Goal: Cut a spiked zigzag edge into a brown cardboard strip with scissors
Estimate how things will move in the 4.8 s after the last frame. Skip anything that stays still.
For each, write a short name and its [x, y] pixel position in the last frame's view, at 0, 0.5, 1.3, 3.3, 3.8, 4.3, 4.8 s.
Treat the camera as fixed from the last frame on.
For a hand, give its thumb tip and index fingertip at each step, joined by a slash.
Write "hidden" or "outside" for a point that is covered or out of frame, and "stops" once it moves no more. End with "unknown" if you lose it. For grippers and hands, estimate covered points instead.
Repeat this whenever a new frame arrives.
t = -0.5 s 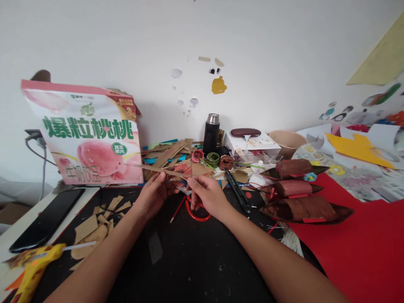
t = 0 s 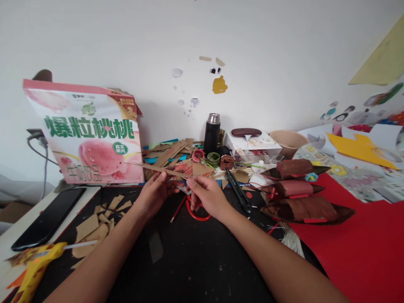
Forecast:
spiked brown cardboard strip: [162, 170] [161, 169] [152, 166] hidden hidden [130, 226] [136, 157]
yellow hot glue gun: [42, 258] [42, 258] [42, 258] outside [65, 234] [176, 191] [194, 189]
left hand: [168, 173]/[175, 170] [167, 172]/[174, 170] [162, 169]/[162, 162] unknown
right hand: [187, 179]/[187, 191] [188, 177]/[187, 190] [169, 214]/[174, 217] outside/[11, 301] [70, 244]/[81, 262] [175, 199]/[173, 210] [186, 196]/[187, 208]

